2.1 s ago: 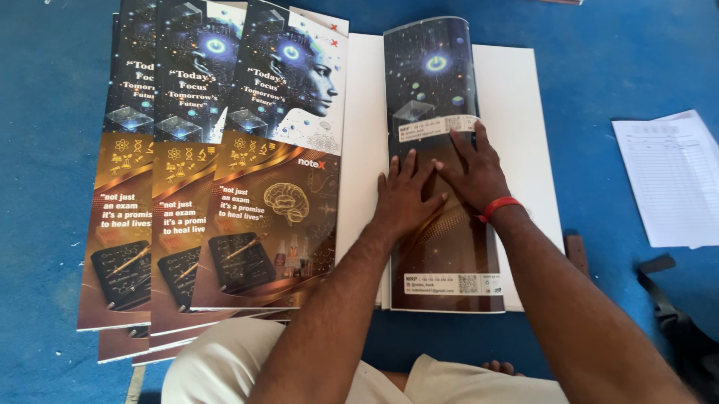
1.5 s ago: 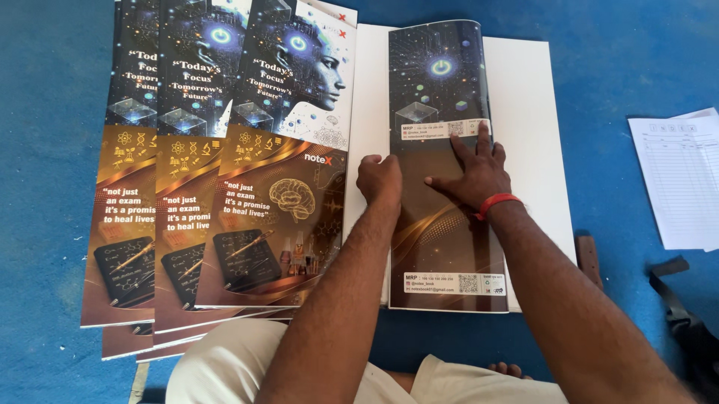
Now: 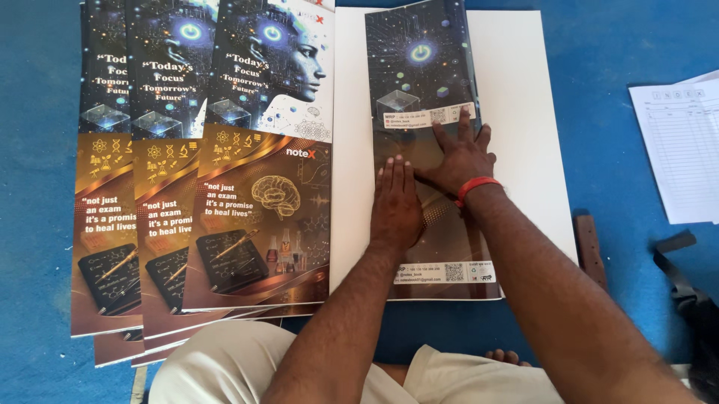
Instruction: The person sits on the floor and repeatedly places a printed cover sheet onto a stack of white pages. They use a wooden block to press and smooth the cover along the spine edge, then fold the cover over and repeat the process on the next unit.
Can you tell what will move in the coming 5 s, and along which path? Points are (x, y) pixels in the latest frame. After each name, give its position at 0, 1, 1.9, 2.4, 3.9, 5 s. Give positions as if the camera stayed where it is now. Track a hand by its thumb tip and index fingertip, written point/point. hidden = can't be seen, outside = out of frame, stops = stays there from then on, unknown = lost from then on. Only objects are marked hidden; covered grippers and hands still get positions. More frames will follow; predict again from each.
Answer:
brown wooden block: (590, 251) (592, 258) (511, 146) (481, 139) (510, 193) (515, 224)
right hand: (411, 175)/(434, 124) (575, 252)/(602, 223) (487, 153)/(472, 138) (465, 150)/(457, 131) (469, 203)/(484, 179) (473, 231)/(488, 206)

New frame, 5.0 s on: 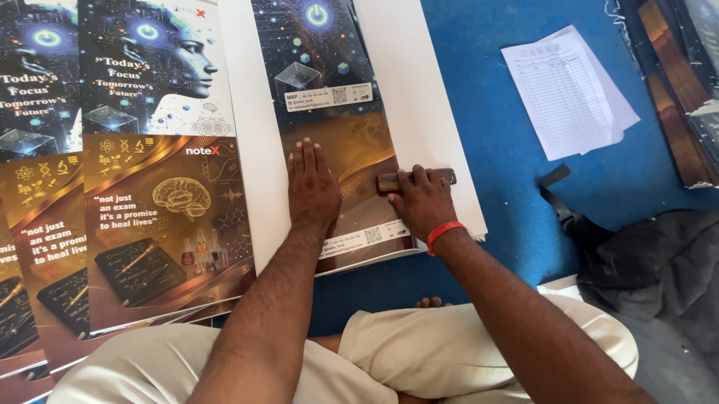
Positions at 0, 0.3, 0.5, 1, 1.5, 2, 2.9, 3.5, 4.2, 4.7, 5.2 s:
folded notebook with printed cover: (335, 121) (336, 121) (336, 122) (336, 124) (335, 124) (326, 144) (325, 164) (312, 172) (303, 165) stops
brown wooden block: (416, 181) (418, 190) (419, 199) (424, 225) (423, 257) (405, 245) (398, 235) (400, 210) (384, 157) (381, 139) (377, 127)
left hand: (328, 172)/(313, 144) (326, 173)/(313, 146) (326, 173)/(314, 146) (327, 176)/(312, 146) (323, 173)/(312, 144) (322, 216)/(300, 166) (333, 258)/(316, 204) (323, 276)/(317, 195) (314, 270)/(310, 178) (314, 264)/(313, 173) (309, 268)/(314, 174)
right hand: (391, 197)/(401, 172) (392, 205)/(402, 182) (395, 215)/(404, 192) (397, 241)/(406, 219) (411, 255)/(414, 257) (413, 263)/(400, 243) (395, 258)/(389, 233) (369, 253)/(378, 210) (355, 204)/(363, 161) (356, 194)/(360, 143) (357, 199)/(359, 134)

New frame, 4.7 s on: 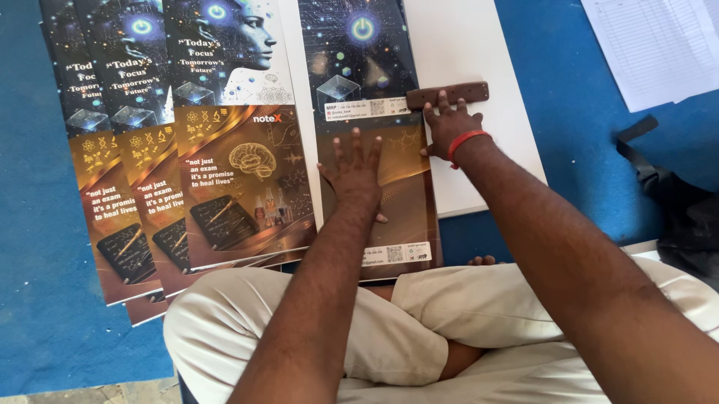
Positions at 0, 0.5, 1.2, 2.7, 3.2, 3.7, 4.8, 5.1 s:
brown wooden block: (447, 97) (442, 83) (437, 67) (428, 22) (423, 16) (418, 3) (472, 12) (515, 65)
left hand: (383, 221)/(379, 136) (378, 224)/(380, 137) (374, 222)/(380, 137) (373, 217)/(375, 134) (370, 221)/(372, 137) (371, 222)/(370, 136) (370, 214)/(374, 130) (380, 227)/(380, 147)
right hand: (423, 155)/(425, 104) (423, 159)/(424, 94) (417, 142)/(418, 80) (405, 101)/(409, 38) (398, 93)/(406, 29) (392, 79)/(400, 13) (458, 46)/(463, 8) (485, 90)/(504, 51)

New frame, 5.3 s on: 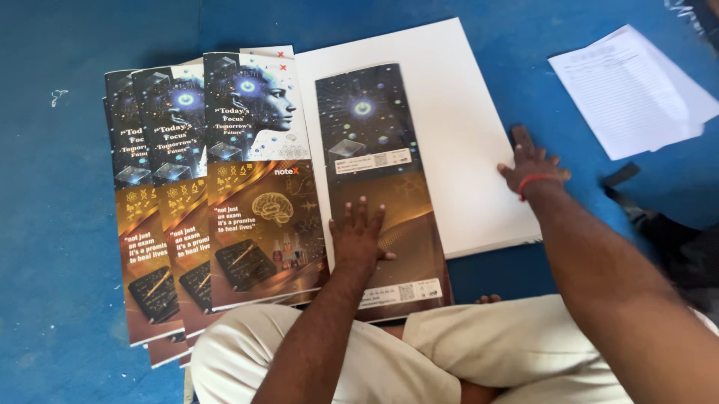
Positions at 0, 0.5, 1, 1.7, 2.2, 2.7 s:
folded notebook with printed cover: (377, 182) (373, 184) (371, 178) (376, 172) (384, 156) (385, 153)
brown wooden block: (527, 154) (560, 209) stops
left hand: (395, 259)/(383, 204) (394, 249)/(380, 213) (403, 243)/(384, 218) (372, 196)/(393, 196) (365, 186)/(378, 187) (351, 200)/(359, 204)
right hand: (498, 167)/(519, 140) (530, 213)/(552, 184) (430, 255)/(443, 232) (408, 254)/(405, 210) (415, 240)/(420, 202) (438, 228)/(445, 218)

